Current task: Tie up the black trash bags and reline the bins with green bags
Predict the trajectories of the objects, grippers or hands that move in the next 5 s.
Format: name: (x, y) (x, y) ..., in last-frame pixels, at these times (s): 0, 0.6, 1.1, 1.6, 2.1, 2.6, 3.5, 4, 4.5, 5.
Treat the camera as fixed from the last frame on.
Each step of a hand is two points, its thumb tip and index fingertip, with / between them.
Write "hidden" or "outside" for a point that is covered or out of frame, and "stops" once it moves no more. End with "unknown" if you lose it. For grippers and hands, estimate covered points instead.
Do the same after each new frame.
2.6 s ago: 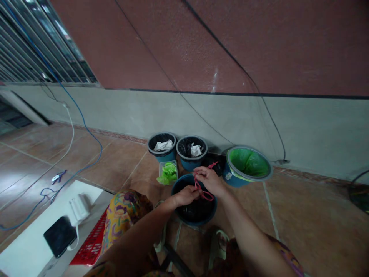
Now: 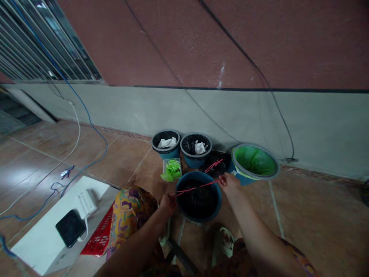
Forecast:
left hand: (173, 195)/(173, 195) (196, 183)/(199, 174) (199, 186)/(205, 184) (202, 193)/(210, 183) (198, 190)/(200, 185) (198, 187)/(199, 187) (203, 190)/(200, 189) (197, 188)/(197, 187) (194, 189)/(198, 187) (191, 192)/(189, 195)
right hand: (223, 175)/(227, 175) (202, 172)/(201, 170) (199, 181)/(200, 184) (206, 182)/(205, 185) (213, 173)/(210, 177) (202, 176)/(200, 174) unknown

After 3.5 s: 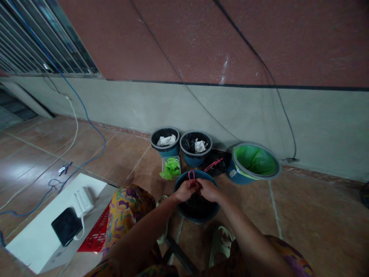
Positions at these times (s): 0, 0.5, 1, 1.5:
left hand: (202, 190)/(199, 189) (196, 188)/(196, 186) (193, 188)/(197, 186) (189, 191)/(188, 195)

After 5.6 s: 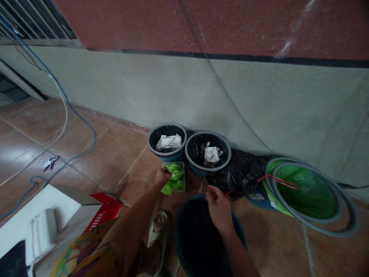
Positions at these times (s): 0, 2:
green plastic bag: (174, 178) (200, 172)
left hand: (169, 175)/(170, 174) (182, 153)/(184, 154)
right hand: (208, 192)/(207, 187) (226, 165)/(225, 163)

